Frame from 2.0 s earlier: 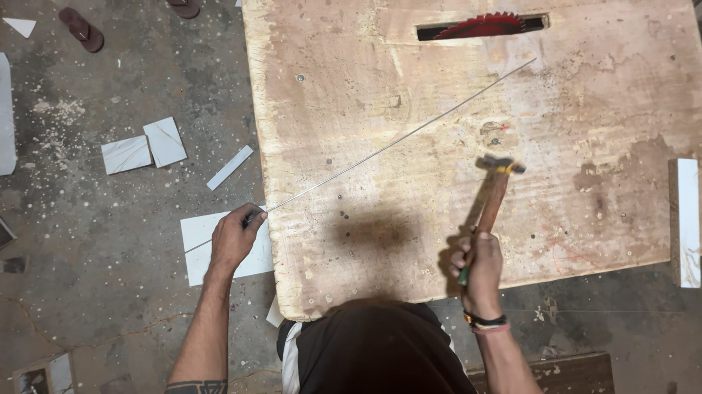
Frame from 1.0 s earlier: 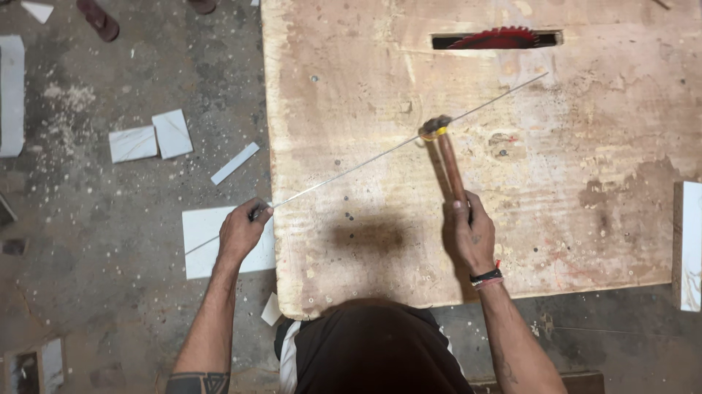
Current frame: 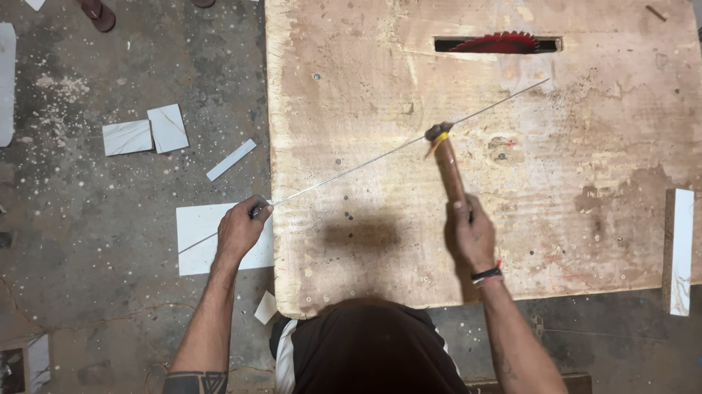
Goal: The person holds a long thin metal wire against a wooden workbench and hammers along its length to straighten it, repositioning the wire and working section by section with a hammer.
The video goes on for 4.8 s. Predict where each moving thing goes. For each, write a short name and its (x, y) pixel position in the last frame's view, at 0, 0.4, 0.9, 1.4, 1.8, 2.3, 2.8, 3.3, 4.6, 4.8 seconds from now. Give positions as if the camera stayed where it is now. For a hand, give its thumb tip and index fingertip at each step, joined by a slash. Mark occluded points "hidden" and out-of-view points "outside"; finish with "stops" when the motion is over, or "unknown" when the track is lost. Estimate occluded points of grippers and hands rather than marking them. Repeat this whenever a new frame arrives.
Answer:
wooden-handled hammer: (450, 173) (442, 174) (388, 197) (343, 211) (348, 215) (403, 198) (452, 174) (469, 168) (469, 210) (468, 210)
right hand: (459, 203)/(460, 196) (450, 209)/(451, 199) (407, 230)/(409, 217) (372, 241)/(371, 226) (377, 244)/(376, 228) (419, 229)/(418, 218) (455, 207)/(458, 198) (473, 202)/(479, 193) (476, 243)/(479, 233) (473, 246)/(477, 235)

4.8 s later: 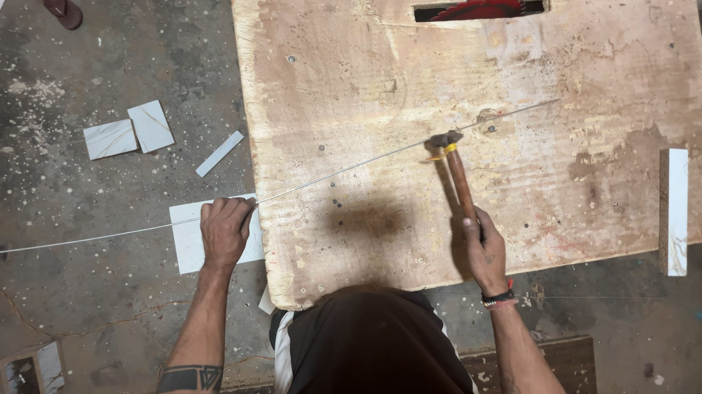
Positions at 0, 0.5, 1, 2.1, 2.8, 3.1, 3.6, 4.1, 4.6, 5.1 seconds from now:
long thin metal wire: (281, 194) (280, 192) (278, 191) (279, 188) (293, 193) (292, 185) (298, 178) (304, 177) (305, 176) (306, 185)
wooden-handled hammer: (460, 184) (430, 187) (394, 189) (396, 185) (416, 175) (423, 175) (390, 190) (356, 198) (363, 194) (416, 178)
left hand: (255, 210)/(252, 203) (252, 209)/(253, 202) (250, 207)/(255, 199) (250, 205)/(260, 193) (221, 225)/(220, 219) (235, 209)/(240, 205) (252, 201)/(257, 195) (264, 198)/(265, 196) (267, 198)/(267, 194) (268, 206)/(272, 201)
right hand: (466, 221)/(470, 209) (443, 220)/(446, 206) (411, 223)/(412, 208) (411, 217)/(413, 203) (425, 207)/(424, 198) (431, 212)/(427, 202) (407, 227)/(408, 211) (384, 226)/(385, 208) (387, 224)/(388, 208) (424, 221)/(419, 207)

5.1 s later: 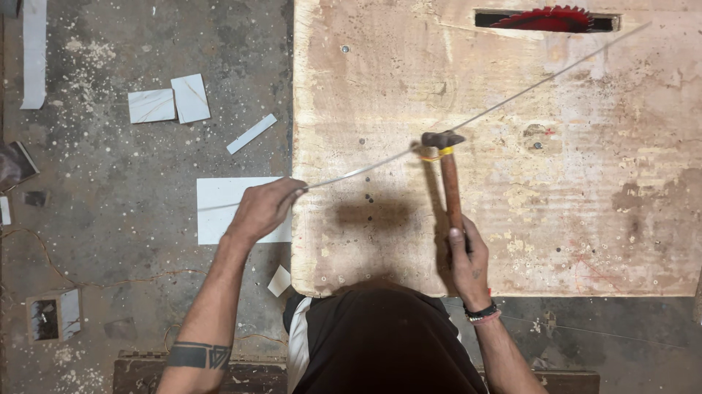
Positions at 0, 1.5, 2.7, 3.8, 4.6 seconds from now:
long thin metal wire: (340, 178) (340, 173) (329, 174) (339, 170) (347, 165)
wooden-handled hammer: (451, 186) (424, 190) (377, 199) (450, 181) (453, 180)
left hand: (300, 193)/(304, 189) (284, 190)/(289, 185) (286, 187)/(292, 182) (287, 189)/(290, 183) (254, 201)/(256, 196)
right hand: (453, 231)/(448, 216) (439, 226)/(440, 209) (402, 231)/(403, 212) (456, 217)/(460, 202) (460, 214)/(464, 202)

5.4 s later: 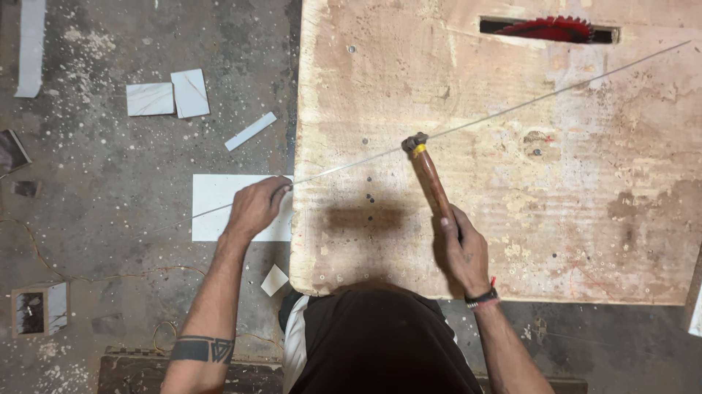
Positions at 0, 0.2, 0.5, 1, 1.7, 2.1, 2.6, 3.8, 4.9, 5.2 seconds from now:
long thin metal wire: (369, 159) (374, 158) (371, 157) (371, 156) (375, 152) (369, 154) (380, 148) (388, 150) (398, 146) (398, 145)
wooden-handled hammer: (432, 183) (428, 187) (425, 183) (427, 182) (386, 191) (364, 194) (391, 192) (435, 172) (464, 171) (472, 168)
right hand: (445, 221)/(448, 208) (443, 221)/(448, 206) (440, 219)/(443, 206) (442, 218)/(445, 202) (410, 224)/(411, 206) (393, 228)/(393, 210) (411, 224)/(412, 208) (444, 212)/(448, 196) (464, 209)/(463, 198) (477, 201)/(479, 193)

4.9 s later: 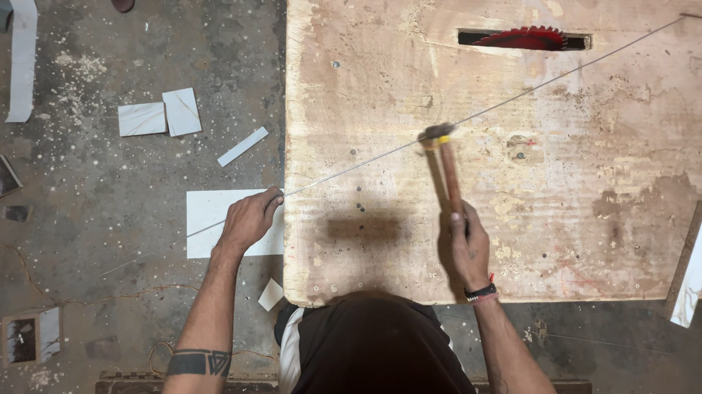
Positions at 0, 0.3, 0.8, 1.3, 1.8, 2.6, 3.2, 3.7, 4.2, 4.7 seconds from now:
long thin metal wire: (386, 154) (386, 154) (388, 152) (388, 151) (380, 154) (386, 151) (387, 153) (396, 148) (394, 150) (401, 146)
wooden-handled hammer: (451, 176) (459, 173) (480, 161) (482, 158) (465, 167) (392, 196) (430, 181) (458, 168) (452, 171) (402, 190)
left hand: (280, 199)/(280, 196) (279, 200)/(280, 197) (280, 199)/(280, 197) (279, 200)/(276, 198) (257, 210)/(258, 207) (277, 198)/(282, 193) (275, 199)/(280, 195) (275, 198)/(280, 194) (251, 210)/(253, 207) (279, 198)/(282, 193)
right hand: (453, 213)/(452, 203) (465, 205)/(467, 197) (481, 194)/(482, 185) (488, 187)/(488, 181) (469, 199)/(464, 194) (415, 228)/(416, 212) (443, 214)/(446, 203) (459, 203)/(462, 191) (455, 201)/(458, 193) (415, 226)/(415, 208)

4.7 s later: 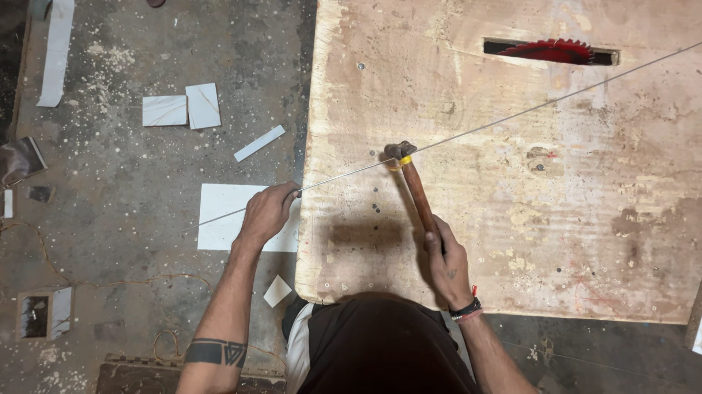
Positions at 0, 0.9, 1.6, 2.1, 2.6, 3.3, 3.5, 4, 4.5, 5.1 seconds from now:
long thin metal wire: (419, 150) (395, 157) (406, 153) (419, 147) (422, 144) (403, 148) (402, 150) (412, 148) (413, 147) (419, 149)
wooden-handled hammer: (418, 194) (448, 182) (477, 171) (479, 174) (426, 184) (378, 196) (382, 196) (414, 189) (451, 181) (467, 175)
left hand: (295, 194)/(298, 189) (293, 193)/(299, 191) (293, 194)/(296, 193) (268, 202)/(268, 198) (298, 188)/(300, 186) (297, 187)/(303, 179) (297, 187)/(302, 180) stops
right hand: (429, 231)/(429, 213) (454, 220)/(454, 207) (479, 207)/(482, 196) (485, 204)/(487, 196) (440, 221)/(438, 207) (405, 227)/(404, 210) (408, 226)/(407, 212) (432, 220)/(435, 206) (466, 212)/(469, 201) (476, 208)/(477, 201)

